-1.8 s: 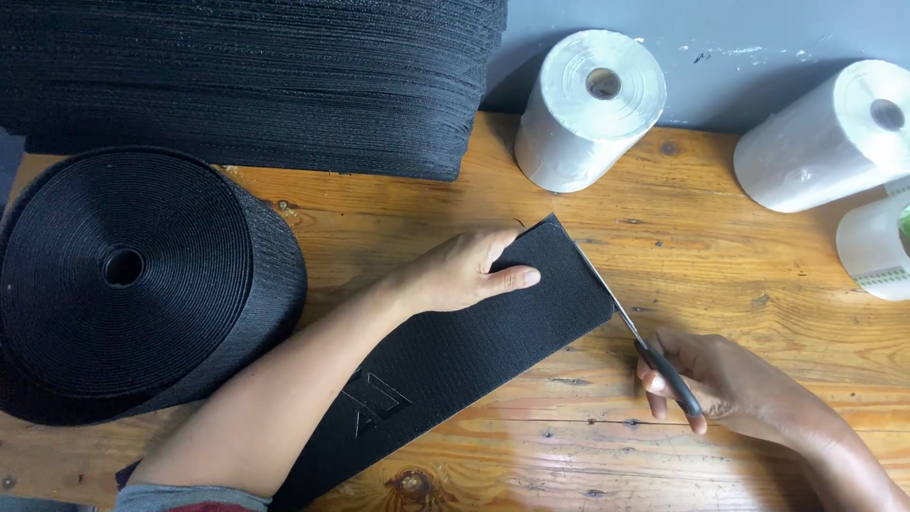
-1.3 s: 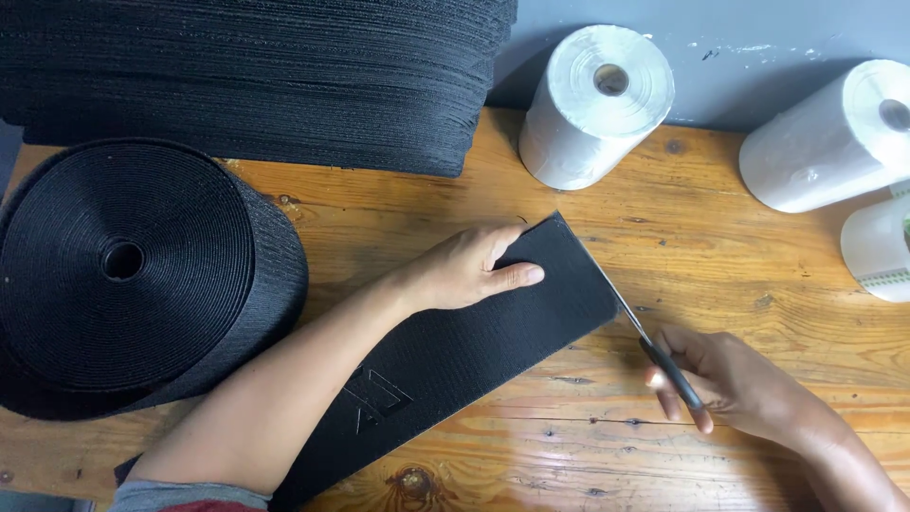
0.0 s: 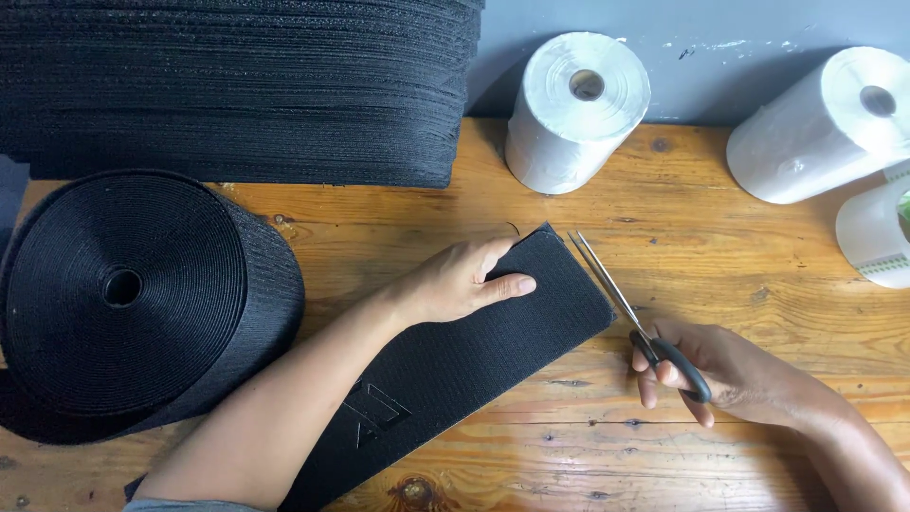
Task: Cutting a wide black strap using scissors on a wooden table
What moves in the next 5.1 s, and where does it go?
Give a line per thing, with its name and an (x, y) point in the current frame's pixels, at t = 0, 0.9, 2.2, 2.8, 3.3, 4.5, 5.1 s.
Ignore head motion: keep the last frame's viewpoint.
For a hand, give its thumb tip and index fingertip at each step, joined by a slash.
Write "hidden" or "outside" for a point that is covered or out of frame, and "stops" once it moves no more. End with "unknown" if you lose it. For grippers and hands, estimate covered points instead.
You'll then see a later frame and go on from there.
black-handled scissors: (640, 330) (651, 288) (650, 310) (645, 308) (643, 304) (621, 308) (621, 305)
left hand: (533, 284)/(546, 255) (534, 284)/(549, 244) (534, 283)/(543, 251) (534, 284)/(542, 244) (534, 288)/(545, 242) (535, 284)/(544, 240) (535, 287)/(522, 273)
right hand: (654, 369)/(638, 377) (635, 326)/(637, 332) (625, 349)/(619, 310) (626, 344)/(630, 327) (637, 344)/(648, 346) (629, 342)/(630, 348) (627, 334)/(626, 346)

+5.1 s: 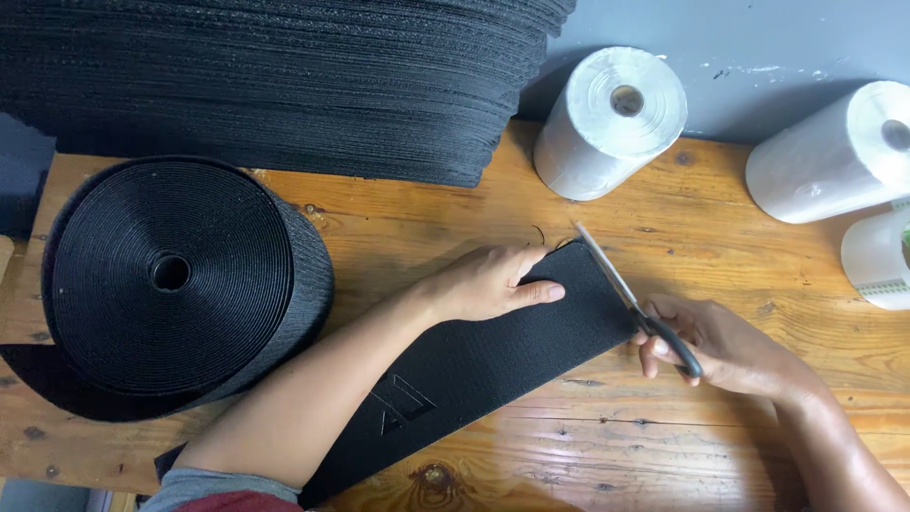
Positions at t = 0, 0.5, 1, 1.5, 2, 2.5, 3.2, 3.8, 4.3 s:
black-handled scissors: (638, 313) (638, 315) (634, 313) (633, 308) (651, 305) (643, 275) (634, 300) stops
left hand: (560, 292)/(545, 276) (561, 291)/(540, 278) (561, 292)/(536, 279) (561, 292)/(544, 277) (561, 292)/(543, 282) (559, 290)/(561, 263) (560, 287)/(524, 283) (560, 285)/(546, 278) (559, 284)/(553, 274)
right hand: (644, 342)/(639, 351) (639, 344)/(644, 353) (628, 347)/(649, 355) (630, 344)/(655, 347) (659, 348)/(647, 341) (646, 306)/(648, 309) (643, 325)/(644, 347) (634, 324)/(648, 347) (637, 325)/(655, 350)

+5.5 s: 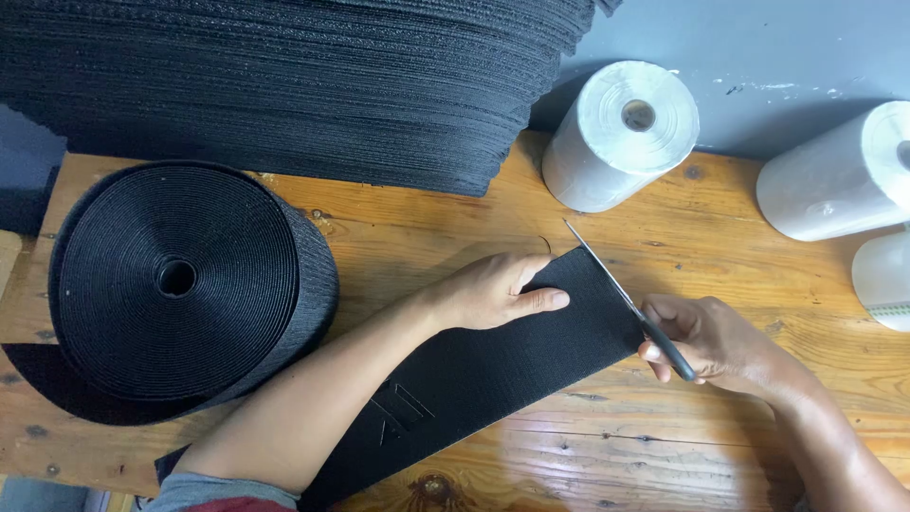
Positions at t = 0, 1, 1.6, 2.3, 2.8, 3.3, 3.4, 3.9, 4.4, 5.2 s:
black-handled scissors: (636, 311) (633, 311) (632, 311) (628, 307) (625, 305) (624, 304) (624, 305) (622, 304) (622, 302) (694, 305)
left hand: (567, 297)/(564, 285) (564, 300)/(528, 295) (563, 298)/(531, 294) (564, 300)/(531, 295) (565, 302)/(533, 295) (564, 301)/(539, 294) (564, 301)/(538, 294) (564, 303)/(554, 293) (564, 302)/(552, 290) (565, 301)/(574, 266)
right hand: (633, 352)/(664, 353) (629, 346)/(656, 358) (625, 344)/(654, 362) (623, 344)/(652, 360) (620, 339)/(641, 347) (619, 339)/(642, 350) (619, 340)/(642, 350) (616, 338)/(636, 343) (616, 337)/(641, 345) (684, 342)/(688, 350)

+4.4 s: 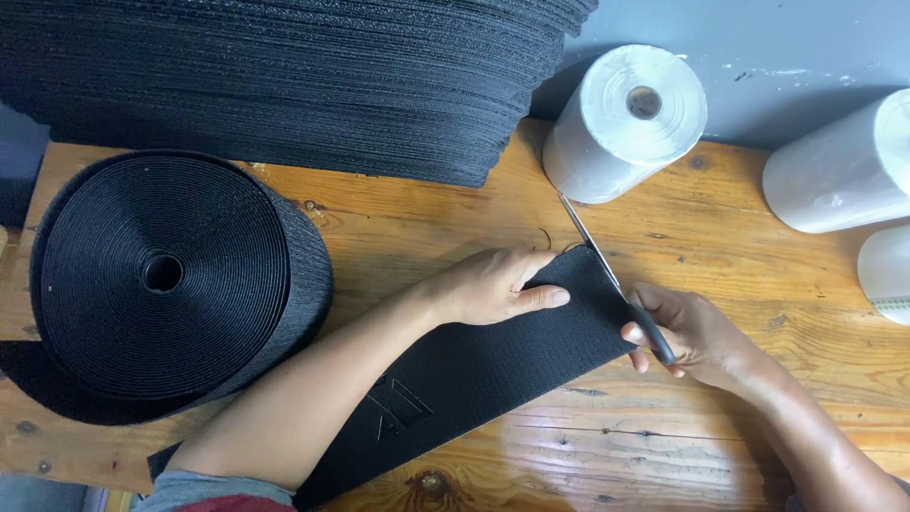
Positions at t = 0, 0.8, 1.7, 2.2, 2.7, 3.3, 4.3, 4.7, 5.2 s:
black-handled scissors: (623, 296) (697, 299) (667, 328) (663, 343) (675, 322) (670, 383) stops
left hand: (564, 297)/(552, 284) (565, 296)/(574, 260) (566, 295)/(578, 254) (569, 294)/(584, 253) (569, 295)/(584, 258) (567, 295)/(578, 259) (566, 296)/(557, 279) (566, 294)/(579, 258) (565, 293)/(577, 256)
right hand: (616, 332)/(642, 340) (686, 337)/(690, 345) (666, 359)/(674, 369) (670, 368)/(658, 381) (685, 363)/(664, 359) (677, 416)/(648, 412) (693, 438)/(672, 421) (675, 420)/(672, 422) (669, 415)/(672, 423)

